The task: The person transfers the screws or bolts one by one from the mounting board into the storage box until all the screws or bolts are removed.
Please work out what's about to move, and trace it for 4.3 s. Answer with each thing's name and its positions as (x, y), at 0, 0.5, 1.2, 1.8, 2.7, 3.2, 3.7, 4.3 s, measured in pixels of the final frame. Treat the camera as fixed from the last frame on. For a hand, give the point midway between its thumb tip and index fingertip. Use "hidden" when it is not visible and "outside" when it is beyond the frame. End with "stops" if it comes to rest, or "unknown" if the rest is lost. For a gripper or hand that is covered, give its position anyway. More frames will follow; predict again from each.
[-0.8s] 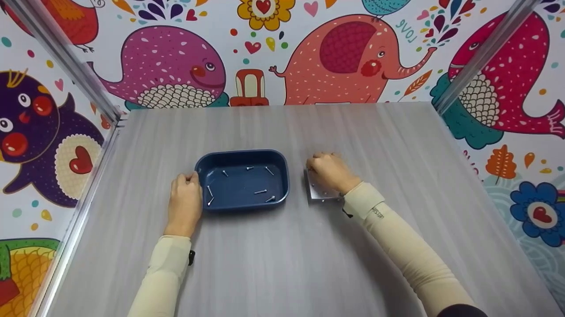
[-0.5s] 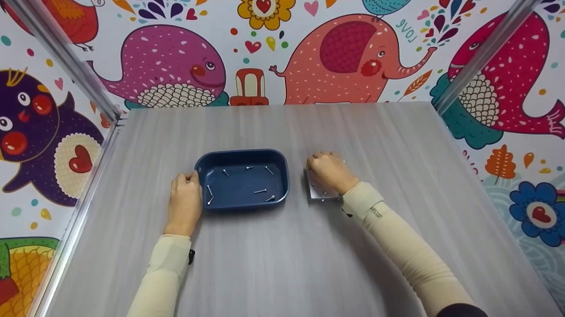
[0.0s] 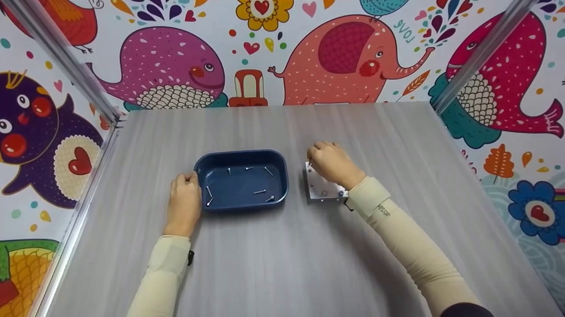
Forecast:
small silver screw: (310, 164) (297, 167) (237, 199) stops
small silver screw: hidden hidden hidden (309, 169) (312, 164) (316, 156) (305, 164) (284, 170)
right hand: (310, 162) (297, 165) (289, 163) (307, 158) (314, 166) (317, 156) (305, 161) (286, 173)

